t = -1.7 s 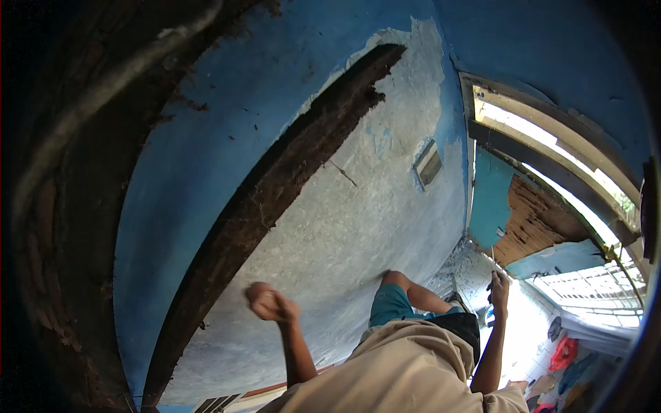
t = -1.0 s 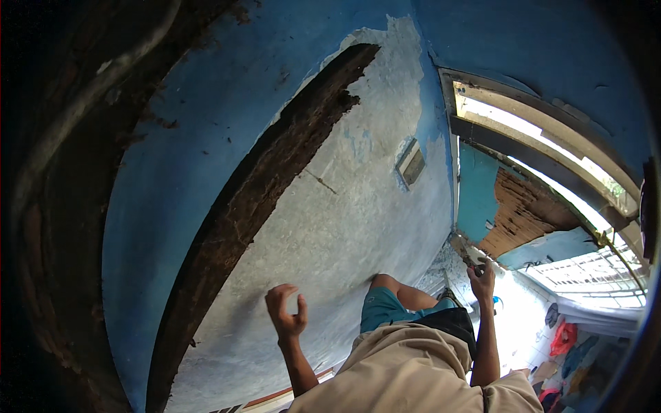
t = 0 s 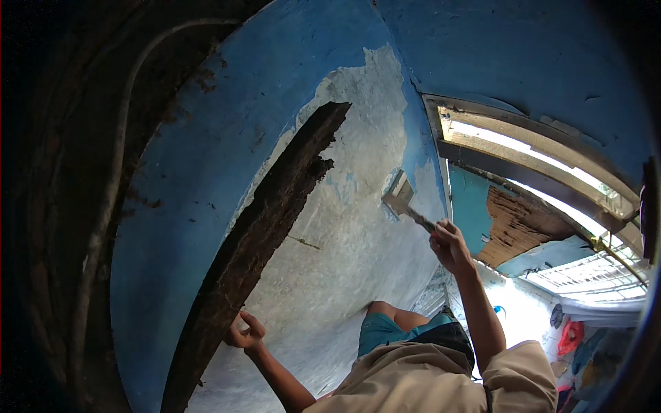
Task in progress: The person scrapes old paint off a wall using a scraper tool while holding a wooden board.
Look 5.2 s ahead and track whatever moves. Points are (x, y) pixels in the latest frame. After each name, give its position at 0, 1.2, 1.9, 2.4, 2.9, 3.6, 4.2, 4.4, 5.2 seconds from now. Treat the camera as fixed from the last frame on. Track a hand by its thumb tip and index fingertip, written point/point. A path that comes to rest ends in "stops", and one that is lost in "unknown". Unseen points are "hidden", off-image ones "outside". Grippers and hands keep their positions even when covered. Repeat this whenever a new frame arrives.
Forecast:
metal paint scraper with dark handle: (412, 214) (369, 105) (375, 107) (375, 99) (373, 95) (370, 85) (358, 98) (350, 113) (392, 169)
right hand: (437, 231)/(436, 227) (375, 128)/(375, 114) (378, 122)/(378, 111) (380, 115)/(379, 106) (378, 110)/(378, 100) (373, 99)/(373, 90) (365, 115)/(363, 100) (354, 131)/(352, 115) (403, 182)/(399, 162)

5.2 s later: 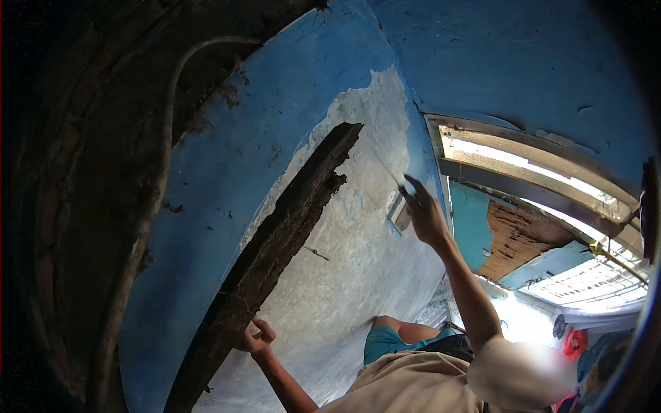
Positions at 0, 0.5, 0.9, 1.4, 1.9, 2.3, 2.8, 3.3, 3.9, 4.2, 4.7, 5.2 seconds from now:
metal paint scraper with dark handle: (398, 185) (459, 274) (464, 276) (458, 284) (460, 289) (454, 280) (443, 275) (452, 239) (374, 118) (375, 100) (368, 94) (376, 86)
left hand: (253, 317)/(248, 318) (254, 320)/(247, 319) (254, 349)/(231, 332) (219, 351)/(230, 336) (212, 340)/(227, 330) (216, 364)/(239, 347) outside (183, 372)/(175, 364) (188, 356)/(173, 349) (197, 361)/(177, 353) (198, 358)/(177, 357) (199, 359)/(181, 353)
right hand: (408, 197)/(404, 178) (465, 281)/(463, 272) (469, 283)/(468, 275) (462, 288)/(459, 281) (466, 295)/(464, 287) (455, 295)/(461, 279) (450, 284)/(454, 274) (442, 242)/(446, 244) (397, 160)/(381, 154) (378, 118)/(388, 132) (404, 112)/(382, 109) (423, 73)/(395, 84)

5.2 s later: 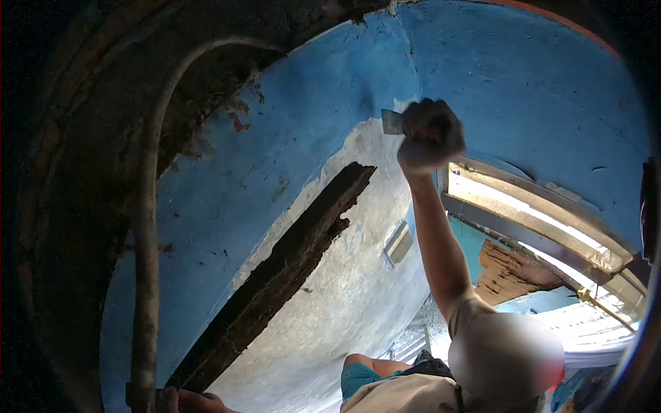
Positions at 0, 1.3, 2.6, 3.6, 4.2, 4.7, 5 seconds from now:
metal paint scraper with dark handle: (405, 123) (384, 164) (390, 161) (381, 163) (385, 151) (403, 154) (392, 142)
left hand: (188, 399)/(168, 388) (184, 393)/(170, 385) (176, 390)/(168, 384) (176, 397)/(166, 394) (173, 390)/(167, 395) stops
right hand: (460, 119)/(426, 124) (374, 197)/(378, 196) (374, 214)/(386, 201) (376, 191)/(375, 196) (375, 159)/(378, 169) (404, 170)/(400, 177) (377, 156)/(384, 168)

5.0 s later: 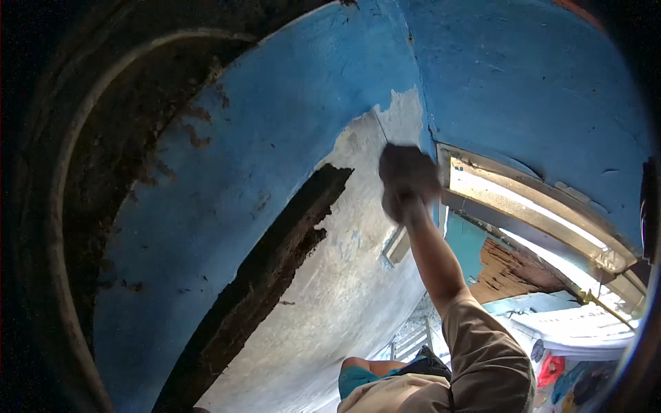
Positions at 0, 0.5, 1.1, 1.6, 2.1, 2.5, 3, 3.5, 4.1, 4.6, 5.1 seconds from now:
metal paint scraper with dark handle: (389, 146) (388, 149) (402, 144) (403, 127) (426, 118) (450, 285) (473, 375) (484, 354) (437, 246) (443, 235) (402, 124)
left hand: (171, 410)/(166, 412) outside outside outside (169, 406)/outside outside (165, 408)/(153, 396) (164, 381)/(163, 370) (174, 392)/(180, 395) (172, 390)/(179, 395) (171, 387)/(177, 390)
right hand: (372, 163)/(381, 175) (385, 172)/(384, 179) (429, 198)/(403, 182) (423, 176)/(403, 160) (425, 124)/(423, 134) (443, 286)/(447, 287) (468, 375)/(469, 377) (488, 345)/(486, 350) (474, 242)/(457, 243) (445, 255)/(437, 239) (405, 146)/(403, 129)

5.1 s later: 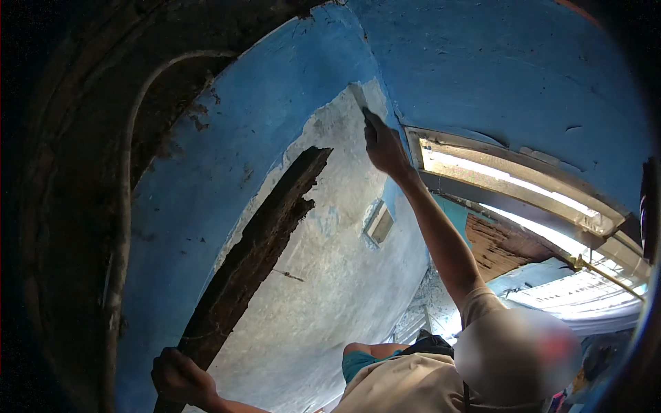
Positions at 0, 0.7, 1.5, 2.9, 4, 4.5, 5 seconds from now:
metal paint scraper with dark handle: (365, 108) (381, 94) (375, 106) (372, 107) (387, 94) (399, 131) (387, 105)
right hand: (368, 126)/(367, 113) (381, 101)/(382, 98) (380, 112)/(378, 114) (373, 108)/(375, 99) (379, 102)/(380, 100) (393, 135)/(393, 130) (388, 113)/(389, 109)

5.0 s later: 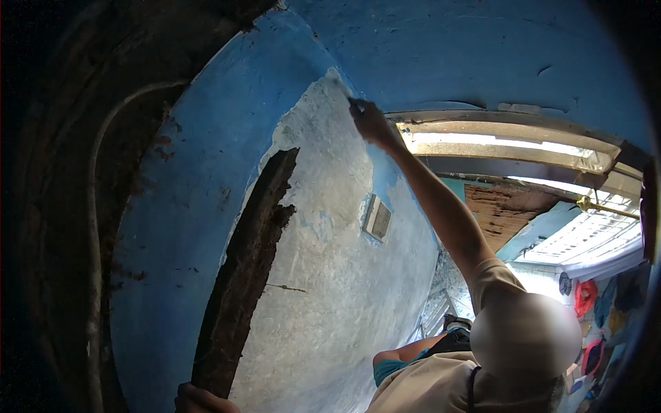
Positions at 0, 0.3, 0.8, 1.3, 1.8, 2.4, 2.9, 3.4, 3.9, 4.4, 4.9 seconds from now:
metal paint scraper with dark handle: (350, 99) (342, 95) (336, 105) (349, 96) (350, 92) (344, 86) (334, 104) (398, 164) (467, 238) (509, 295) (498, 347)
left hand: (190, 382)/(201, 395) (195, 387)/(204, 398) (185, 388)/(201, 403) (194, 383)/(208, 398) (189, 384)/(205, 396) (194, 386)/(201, 395) (189, 384)/(195, 393) (181, 376)/(183, 380) (183, 383)/(181, 384) (187, 380)/(181, 376) (187, 378)/(182, 377)
right hand: (352, 107)/(353, 102) (343, 100)/(342, 100) (333, 111)/(331, 107) (348, 107)/(348, 110) (349, 102)/(352, 105) (340, 97)/(343, 107) (338, 105)/(340, 110) (408, 167)/(408, 161) (498, 358)/(497, 361) (508, 297)/(511, 294) (497, 346)/(496, 349)

